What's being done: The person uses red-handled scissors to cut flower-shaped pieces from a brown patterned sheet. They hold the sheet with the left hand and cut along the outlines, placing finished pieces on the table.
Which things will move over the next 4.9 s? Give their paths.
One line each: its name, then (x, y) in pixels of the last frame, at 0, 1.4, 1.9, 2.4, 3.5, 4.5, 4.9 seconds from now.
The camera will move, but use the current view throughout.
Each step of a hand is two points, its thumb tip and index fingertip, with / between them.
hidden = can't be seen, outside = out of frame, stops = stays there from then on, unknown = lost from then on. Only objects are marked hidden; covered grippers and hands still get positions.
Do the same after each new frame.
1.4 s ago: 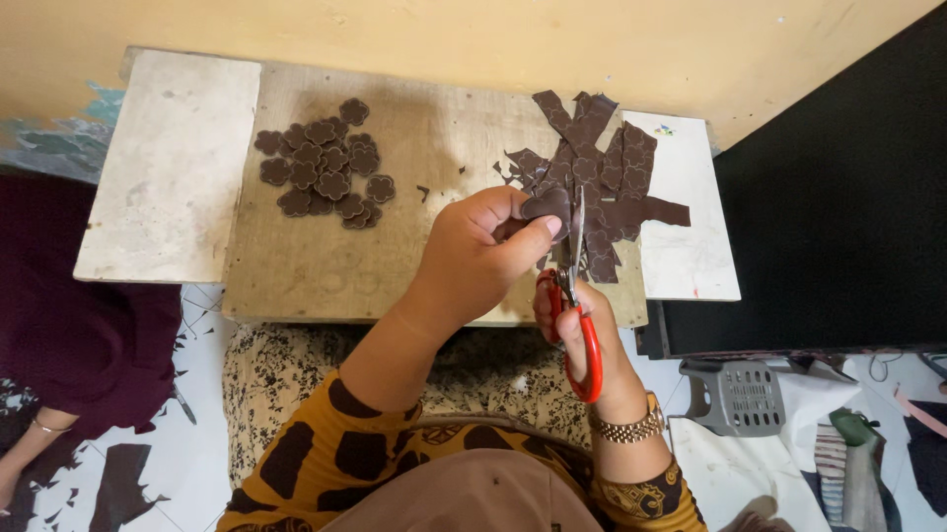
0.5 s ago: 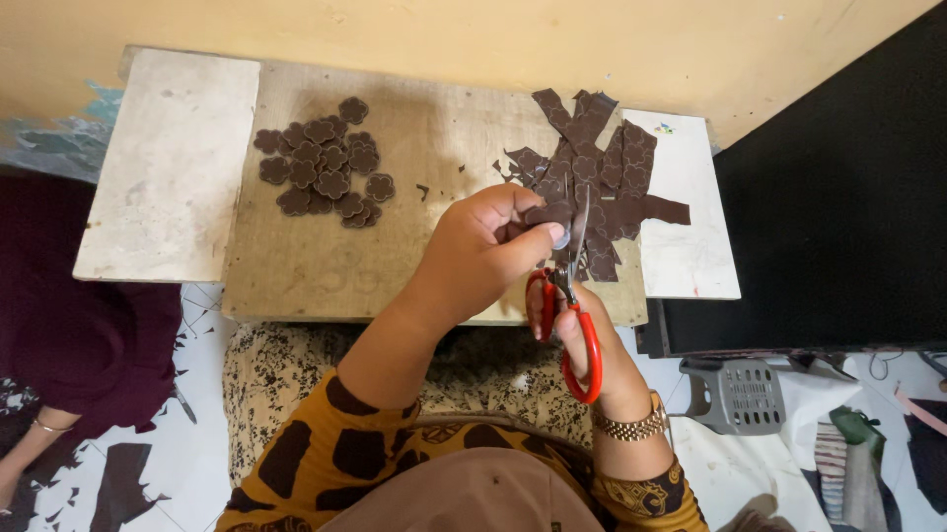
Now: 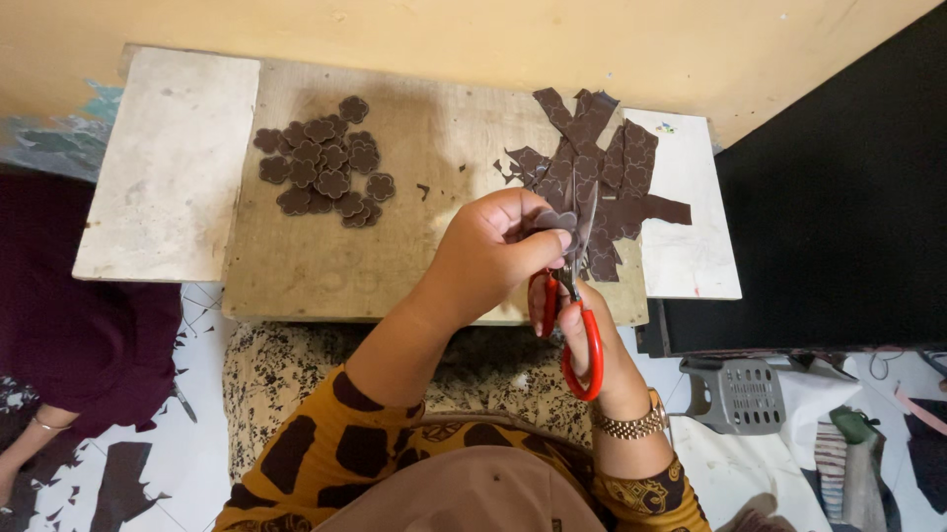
red-handled scissors: (571, 288) (576, 284) (575, 285) (574, 287) (559, 276) (535, 247) (544, 254)
brown flower-shaped cutout: (553, 226) (561, 230) (556, 227) (541, 227) (519, 211) (414, 187) (383, 179)
left hand: (562, 238)/(561, 236) (564, 225)/(560, 224) (555, 224)/(559, 217) (543, 220)/(548, 219) (525, 210)/(524, 215) (412, 203)/(360, 168) (484, 260)/(473, 232)
right hand: (577, 306)/(537, 315) (575, 302)/(530, 297) (576, 301)/(548, 311) (568, 304)/(554, 318) (549, 290)/(551, 315) (518, 259)/(513, 283) (529, 256)/(521, 277)

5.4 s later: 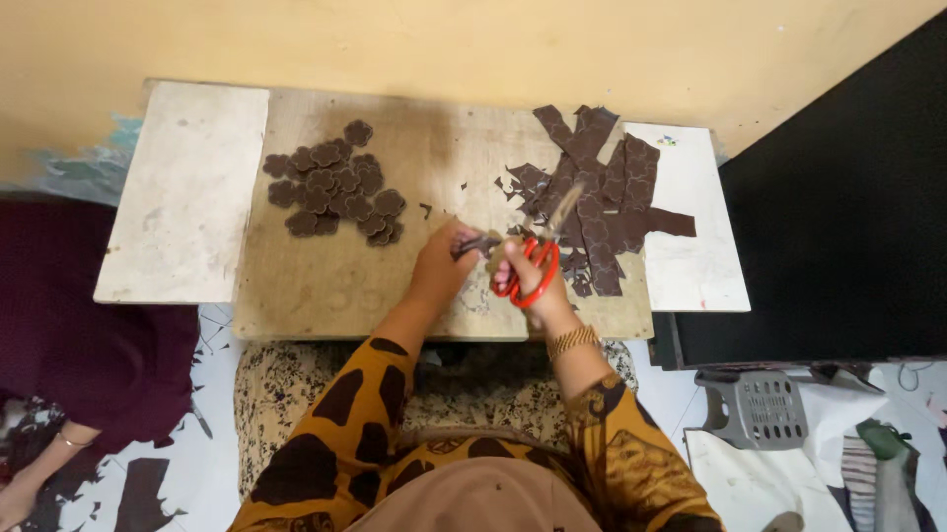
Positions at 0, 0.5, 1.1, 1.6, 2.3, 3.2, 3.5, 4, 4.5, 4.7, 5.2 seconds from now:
red-handled scissors: (545, 241) (591, 176) (651, 179) (690, 182) (563, 227) (563, 234) (565, 235) (559, 237) stops
jagged brown piece with flower outline: (476, 244) (532, 185) (573, 197) (577, 205) (521, 124) (524, 130) (523, 136) (516, 140) stops
left hand: (484, 247)/(479, 232) (545, 184)/(543, 169) (556, 218)/(579, 167) (570, 208)/(571, 201) (532, 138)/(522, 109) (536, 148)/(526, 123) (537, 153)/(525, 128) (539, 158)/(520, 117) (541, 160)/(522, 129) (543, 159)/(522, 133) (534, 159)/(516, 125)
right hand: (507, 241)/(505, 256) (549, 167)/(550, 178) (595, 174)/(595, 199) (610, 195)/(636, 198) (543, 246)/(523, 241) (551, 254)/(526, 246) (557, 248)/(530, 258) (558, 262)/(521, 246) (559, 257)/(523, 256) (560, 259)/(527, 262) (551, 263)/(539, 277)

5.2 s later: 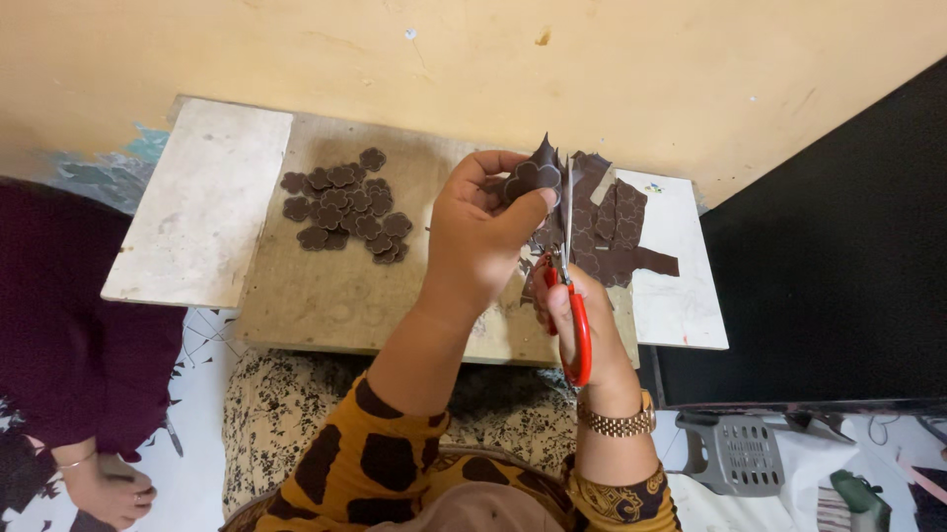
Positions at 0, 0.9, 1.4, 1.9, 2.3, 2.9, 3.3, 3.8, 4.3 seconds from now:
jagged brown piece with flower outline: (534, 177) (532, 189) (527, 194) (532, 201) (532, 200) (545, 206) (550, 209) (553, 213) (550, 228)
left hand: (545, 195)/(529, 165) (545, 203)/(527, 159) (536, 207)/(512, 170) (540, 214)/(513, 177) (540, 213)/(512, 180) (547, 212)/(539, 208) (553, 214)/(551, 210) (553, 218)/(549, 214) (556, 223)/(551, 227)
right hand: (555, 288)/(540, 304) (561, 297)/(535, 300) (558, 296)/(546, 314) (562, 305)/(543, 314) (562, 297)/(544, 315) (568, 294)/(546, 312) (569, 298)/(537, 302) (574, 299)/(535, 293) (580, 295)/(541, 313)

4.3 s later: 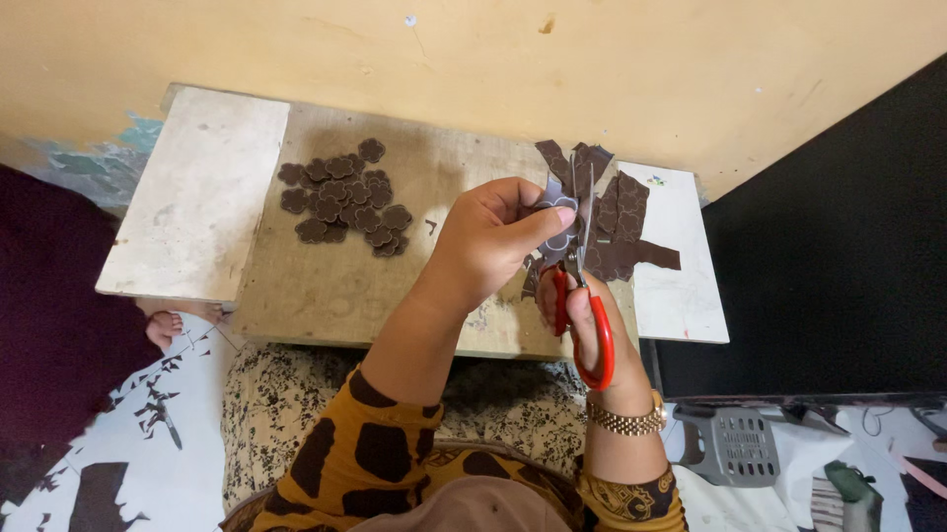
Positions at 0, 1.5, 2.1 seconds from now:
right hand: (585, 289)/(544, 307) (574, 297)/(538, 297) (564, 295)/(554, 315)

